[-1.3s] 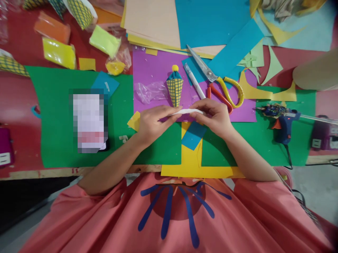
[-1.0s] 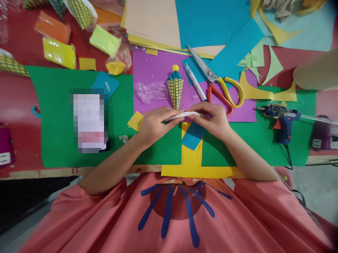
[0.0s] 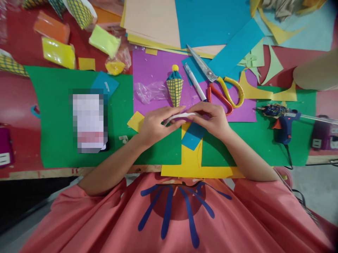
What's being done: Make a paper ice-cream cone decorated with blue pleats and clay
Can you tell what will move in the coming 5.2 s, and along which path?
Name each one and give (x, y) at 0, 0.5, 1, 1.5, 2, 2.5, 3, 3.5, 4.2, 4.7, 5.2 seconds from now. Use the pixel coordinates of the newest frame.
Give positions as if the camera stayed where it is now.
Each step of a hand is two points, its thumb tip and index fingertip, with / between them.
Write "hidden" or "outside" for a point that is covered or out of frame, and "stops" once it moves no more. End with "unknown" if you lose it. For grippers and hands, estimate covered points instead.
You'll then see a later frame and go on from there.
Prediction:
white clay strip: (182, 115) (183, 114) (181, 113) (181, 115) (179, 115) (178, 118) (178, 115) (180, 117) (182, 116) (181, 115) (144, 84)
left hand: (185, 120)/(186, 110) (184, 118)/(183, 111) (183, 117)/(183, 111) (183, 119)/(185, 113) (183, 118)/(183, 113) (185, 120)/(184, 116) (184, 118)/(184, 114) (185, 121)/(184, 116) (185, 122)/(185, 111) (182, 116)/(192, 110) (138, 81)/(152, 86)
right hand: (186, 118)/(185, 114) (187, 117)/(185, 113) (186, 119)/(187, 109) (186, 121)/(183, 109) (187, 120)/(184, 110) (187, 125)/(183, 109) (189, 122)/(184, 106) (186, 124)/(182, 110) (188, 118)/(184, 114) (189, 113)/(184, 107) (167, 91)/(176, 66)

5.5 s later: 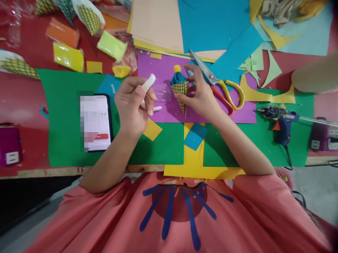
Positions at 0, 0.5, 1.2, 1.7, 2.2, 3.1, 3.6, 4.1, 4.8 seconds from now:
white clay strip: (147, 86) (167, 104) (178, 110) (180, 112) (182, 113) (176, 115) (176, 116) (181, 115) (181, 112)
paper ice-cream cone with blue pleats: (180, 89) (193, 106) (191, 112) (185, 117) (186, 117) (184, 118) (185, 118) (186, 116) (187, 115)
left hand: (140, 81)/(149, 87) (168, 105)/(171, 100) (176, 112)/(181, 106) (181, 114)/(183, 110) (182, 115)/(180, 112) (182, 115)/(185, 114) (182, 115)/(185, 113) (183, 118)/(180, 113) (180, 115)/(180, 109)
right hand: (174, 97)/(178, 72) (184, 109)/(186, 103) (191, 98)/(181, 105) (184, 106)/(180, 111) (184, 104)/(178, 110) (180, 111)/(178, 112) (180, 112)/(179, 112) (188, 108)/(183, 111) (189, 104)/(181, 114)

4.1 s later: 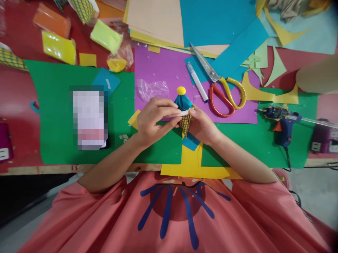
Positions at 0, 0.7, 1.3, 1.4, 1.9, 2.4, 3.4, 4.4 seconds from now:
white clay strip: (179, 114) (180, 110) (184, 111) (183, 111) (186, 110) (188, 108) (186, 112) (183, 114)
right hand: (187, 107)/(182, 110) (188, 102)/(179, 112) (184, 106)/(177, 113) (184, 103)/(178, 112) (189, 98)/(180, 112) (188, 104)/(182, 112) (189, 102)/(179, 118) (186, 104)/(179, 112)

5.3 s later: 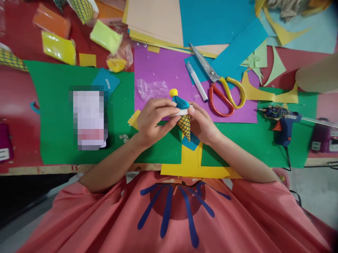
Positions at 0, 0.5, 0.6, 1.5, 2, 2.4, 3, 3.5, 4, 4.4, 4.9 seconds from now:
right hand: (186, 105)/(183, 107) (186, 104)/(181, 103) (186, 104)/(182, 102) (186, 106)/(181, 107) (184, 104)/(177, 112) (183, 108)/(176, 114) (185, 107)/(177, 114) (184, 107)/(175, 112) (183, 116)/(176, 108) (183, 112)/(178, 108) (186, 108)/(182, 111)

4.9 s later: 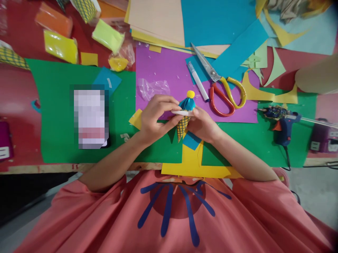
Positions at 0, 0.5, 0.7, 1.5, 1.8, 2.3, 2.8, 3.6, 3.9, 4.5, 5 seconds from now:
white clay strip: (183, 112) (186, 114) (185, 115) (187, 115) (187, 113) (184, 104) (182, 105) (187, 110) stops
paper ice-cream cone with blue pleats: (185, 117) (187, 119) (186, 120) (188, 120) (188, 119) (183, 108) (180, 108) (184, 112) (183, 113) (185, 115) (187, 116)
left hand: (182, 116)/(181, 108) (180, 119)/(180, 108) (182, 118)/(182, 112) (181, 114)/(180, 113) (180, 113)/(179, 114) (182, 116)/(182, 92) (190, 115)/(181, 99) (192, 116)/(188, 109) (192, 116)/(187, 110) (191, 115)/(190, 115) (193, 119)/(191, 124)
right hand: (188, 108)/(183, 110) (188, 104)/(176, 110) (188, 108)/(178, 113) (190, 109)/(179, 115) (192, 106)/(181, 109) (195, 101)/(188, 98) (196, 109)/(195, 98) (195, 107)/(190, 108) (190, 113)/(188, 111) (190, 114)/(189, 110) (195, 113)/(192, 89)

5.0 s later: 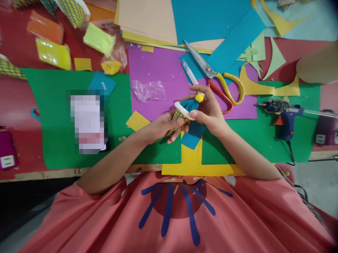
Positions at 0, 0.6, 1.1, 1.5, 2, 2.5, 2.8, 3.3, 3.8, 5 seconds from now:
white clay strip: (183, 111) (184, 115) (186, 115) (189, 117) (194, 109) (193, 113) (187, 114) (185, 118) (185, 117) (186, 112)
paper ice-cream cone with blue pleats: (182, 115) (186, 119) (188, 118) (188, 120) (194, 114) (194, 117) (191, 119) (189, 121) (188, 120) (188, 117)
left hand: (188, 118)/(188, 123) (196, 127)/(188, 133) (205, 129)/(193, 128) (204, 131)/(192, 131) (201, 122)/(198, 123) (202, 125)/(199, 124) (203, 128)/(191, 131) (206, 133)/(188, 136) (204, 130)/(187, 135) (197, 127)/(193, 130)
right hand: (190, 113)/(187, 88) (187, 111)/(184, 97) (185, 109)/(183, 97) (191, 101)/(179, 103) (192, 103)/(187, 97) (192, 102)/(185, 101) (187, 112)/(180, 107) (180, 112)/(176, 113) (183, 113)/(176, 109) (189, 107)/(182, 97)

